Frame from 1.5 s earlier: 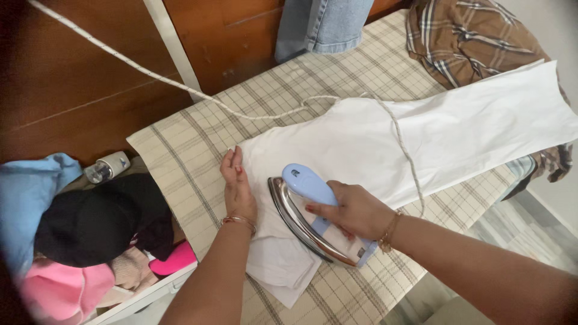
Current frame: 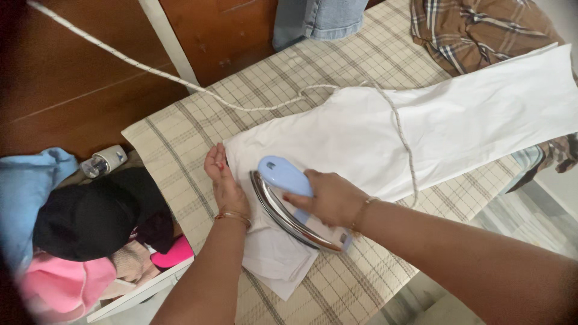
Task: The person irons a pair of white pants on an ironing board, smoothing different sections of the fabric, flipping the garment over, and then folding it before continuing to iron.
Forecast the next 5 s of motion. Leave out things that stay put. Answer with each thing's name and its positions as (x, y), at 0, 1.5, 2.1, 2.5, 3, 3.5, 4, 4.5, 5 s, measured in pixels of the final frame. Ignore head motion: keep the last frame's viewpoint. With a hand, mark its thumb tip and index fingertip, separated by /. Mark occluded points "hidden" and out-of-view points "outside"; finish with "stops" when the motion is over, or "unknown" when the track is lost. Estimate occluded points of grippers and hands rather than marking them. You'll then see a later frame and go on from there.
blue and chrome clothes iron: (296, 208) (275, 202) (298, 223) (333, 177) (326, 173) (323, 143) (376, 181) (359, 153) (395, 160)
white pants: (397, 137) (397, 137) (397, 137) (397, 137) (397, 137) (397, 137) (397, 137) (422, 139) (431, 128)
left hand: (215, 161)/(215, 147) (180, 171)/(192, 155) (194, 169)/(200, 156) (247, 183)/(230, 158) (248, 187)/(240, 166) (245, 189)/(240, 168) (236, 177)/(239, 169) (259, 157)/(244, 157) (323, 206)/(271, 163)
right hand: (282, 198)/(305, 192) (260, 186)/(283, 184) (293, 217)/(308, 207) (324, 156)/(337, 166) (314, 155)/(333, 160) (313, 122)/(332, 132) (369, 162)/(386, 168) (350, 133)/(364, 136) (390, 140)/(401, 142)

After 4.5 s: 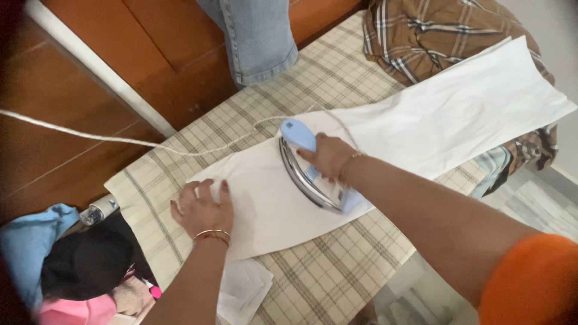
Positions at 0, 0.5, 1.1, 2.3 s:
blue and chrome clothes iron: (313, 169) (355, 170) (379, 177) (355, 124)
white pants: (366, 149) (382, 134) stops
left hand: (220, 186)/(211, 186) (285, 226)/(236, 188) (272, 231)/(240, 182) (272, 230)/(238, 190)
right hand: (299, 152)/(318, 150) (344, 151)/(362, 150) (364, 161)/(382, 160) (343, 107)/(356, 110)

